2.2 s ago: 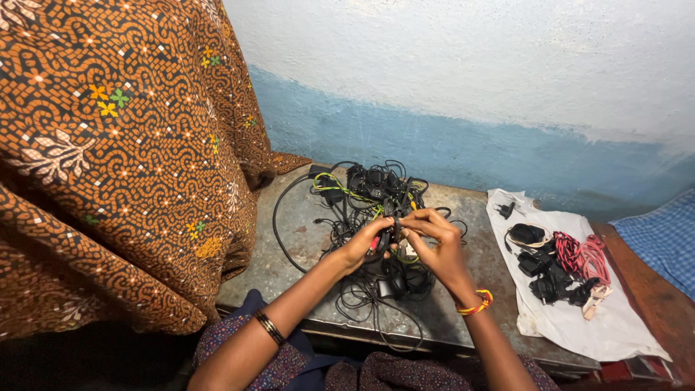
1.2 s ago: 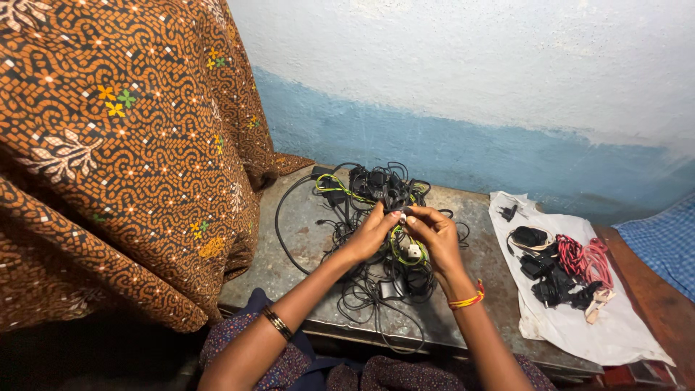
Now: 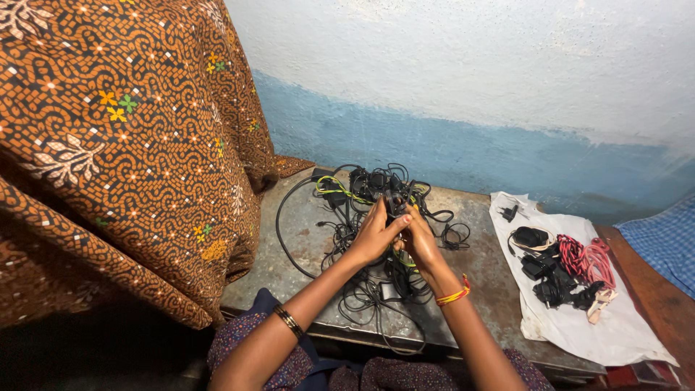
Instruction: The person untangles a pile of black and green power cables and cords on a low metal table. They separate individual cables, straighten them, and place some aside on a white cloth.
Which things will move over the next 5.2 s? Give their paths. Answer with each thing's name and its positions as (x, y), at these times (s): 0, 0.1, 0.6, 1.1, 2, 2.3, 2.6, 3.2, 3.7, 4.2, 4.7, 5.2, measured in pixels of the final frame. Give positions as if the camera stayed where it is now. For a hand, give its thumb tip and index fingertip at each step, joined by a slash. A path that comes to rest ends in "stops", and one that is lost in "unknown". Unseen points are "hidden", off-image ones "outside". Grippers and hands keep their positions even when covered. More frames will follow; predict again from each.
bundled black RCA cable with coloured plugs: (394, 209) (391, 205) (373, 199) (386, 205) (392, 211) (384, 207) (383, 205) (377, 208) (384, 209) (386, 209) stops
left hand: (411, 215)/(400, 199) (404, 213)/(395, 203) (379, 198)/(369, 184) (396, 210)/(388, 196) (398, 214)/(381, 195) (395, 205)/(375, 185) (390, 205)/(374, 189) (378, 199)/(381, 196) (392, 207)/(399, 200) (394, 209)/(399, 195) (396, 212)/(390, 202) (389, 209)/(395, 206)
right hand: (405, 213)/(395, 201) (403, 219)/(399, 202) (390, 225)/(389, 212) (392, 228)/(399, 217) (398, 222)/(403, 221) (393, 225)/(399, 224) (390, 227)/(396, 224) (411, 221)/(403, 213) (397, 223)/(398, 226) (402, 216)/(394, 221) (408, 216)/(400, 221) (411, 219)/(404, 220)

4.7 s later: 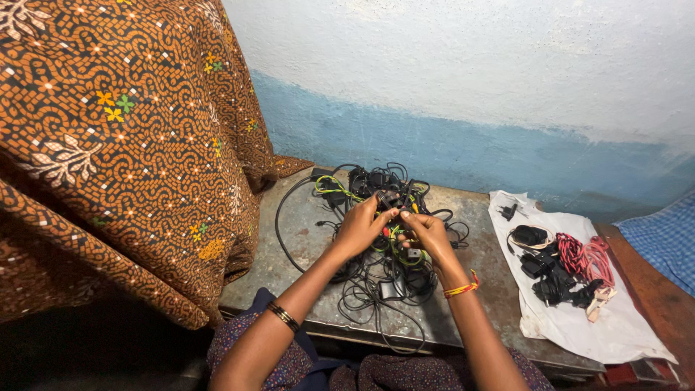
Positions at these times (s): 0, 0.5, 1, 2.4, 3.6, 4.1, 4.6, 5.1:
bundled black RCA cable with coloured plugs: (390, 210) (386, 211) (391, 212) (399, 207) (453, 196) (477, 209) (527, 239) (601, 283)
left hand: (394, 211)/(389, 201) (388, 208)/(394, 205) (394, 214)/(393, 224) (392, 210)/(390, 212) (466, 197)/(468, 200) (473, 218)/(475, 217) (467, 220)/(463, 214) (462, 243)/(462, 236)
right hand: (407, 215)/(399, 220) (409, 218)/(403, 219) (414, 218)/(413, 217) (404, 219)/(408, 218) (476, 205)/(474, 200) (485, 220)/(483, 219) (493, 192)/(498, 180) (480, 208)/(471, 200)

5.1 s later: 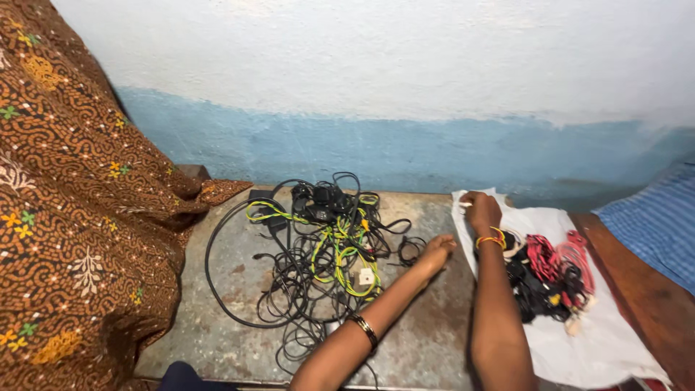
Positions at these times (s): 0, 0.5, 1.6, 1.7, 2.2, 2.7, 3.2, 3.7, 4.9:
black RCA cable with red, yellow and white plugs: (364, 223) (364, 223) (393, 224) (395, 219) (392, 197) (392, 220) (401, 196) (437, 179) (403, 222)
left hand: (456, 243)/(455, 237) (464, 244)/(470, 240) (384, 228)/(390, 231) (384, 221)/(388, 224) (321, 184)/(331, 184) (382, 213)/(393, 213) (364, 201)/(367, 181) (405, 235)/(410, 235) (390, 222)/(391, 217)
right hand: (472, 208)/(463, 200) (491, 201)/(480, 195) (395, 238)/(397, 233) (400, 224)/(402, 217) (476, 207)/(480, 201) (392, 233)/(405, 195) (414, 208)/(407, 216) (450, 207)/(444, 194) (434, 207)/(422, 201)

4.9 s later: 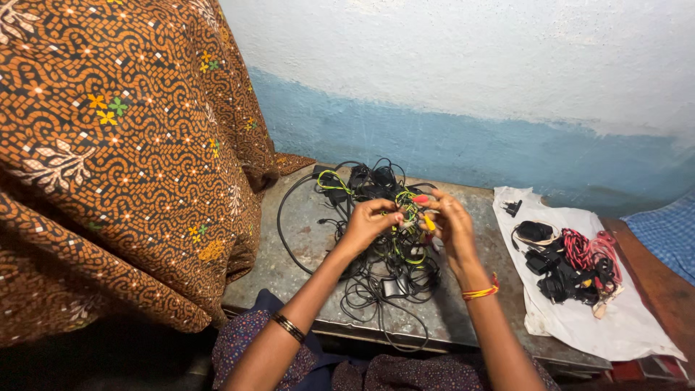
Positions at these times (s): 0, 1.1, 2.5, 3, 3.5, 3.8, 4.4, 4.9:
black RCA cable with red, yellow and white plugs: (415, 214) (419, 213) (438, 223) (424, 208) (425, 229) (423, 217) (401, 218) (403, 215)
left hand: (398, 214)/(399, 210) (405, 224)/(412, 217) (412, 234)/(418, 235) (377, 212)/(371, 210) (367, 223)/(368, 228) (356, 224)/(363, 227) (387, 223)/(404, 204) (389, 219)/(397, 207)
right hand: (444, 201)/(431, 194) (444, 206)/(431, 181) (480, 195)/(473, 182) (461, 233)/(472, 198) (469, 211)/(483, 210) (479, 217)/(478, 207) (414, 215)/(402, 215) (426, 213)/(422, 210)

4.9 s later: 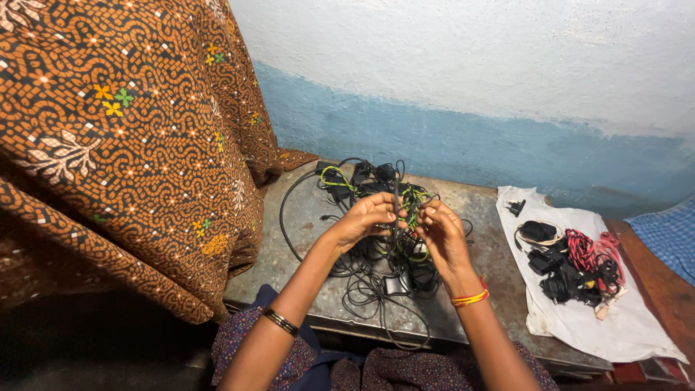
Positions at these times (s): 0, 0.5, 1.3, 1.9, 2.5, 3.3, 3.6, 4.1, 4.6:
black RCA cable with red, yellow and white plugs: (406, 212) (403, 206) (423, 215) (427, 215) (444, 225) (415, 220) (420, 223) (426, 213) (403, 213)
left hand: (393, 215)/(401, 203) (374, 186)/(377, 176) (408, 222)/(414, 213) (403, 227)/(407, 216) (406, 239)/(423, 239) (391, 223)/(403, 218) (397, 230)/(410, 223) (386, 208)/(387, 194) (375, 194)/(378, 183)
right hand: (430, 210)/(426, 207) (440, 205)/(436, 205) (426, 205)/(422, 211) (461, 197)/(460, 181) (474, 198)/(481, 185) (424, 215)/(424, 218) (422, 211)/(418, 213) (473, 200)/(478, 201) (417, 232)/(412, 251)

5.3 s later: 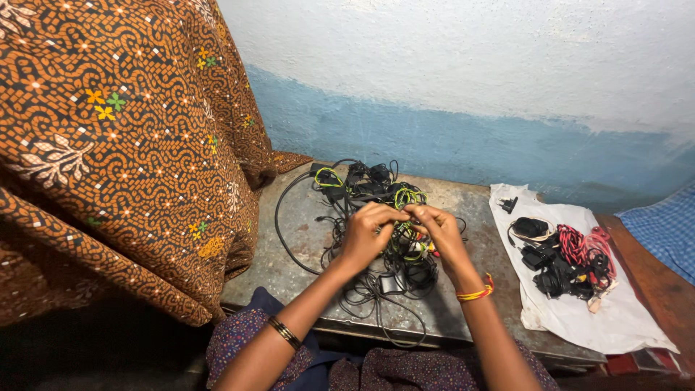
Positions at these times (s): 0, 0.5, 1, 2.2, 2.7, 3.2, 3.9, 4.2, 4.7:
black RCA cable with red, yellow and white plugs: (416, 226) (424, 218) (430, 224) (406, 230) (405, 224) (413, 225) (412, 230) (413, 233) (424, 198)
left hand: (389, 224)/(403, 217) (408, 223)/(413, 220) (413, 231)/(417, 227) (377, 225)/(396, 217) (394, 214)/(401, 221) (396, 215)/(400, 216) (401, 222)/(397, 227) (405, 236)/(407, 235) (375, 190)/(383, 193)
right hand: (420, 211)/(409, 210) (425, 208)/(420, 204) (439, 201)/(436, 206) (403, 227)/(400, 223) (410, 222)/(407, 212) (419, 226)/(422, 218) (414, 230)/(419, 223) (411, 229)/(427, 225) (463, 199)/(473, 201)

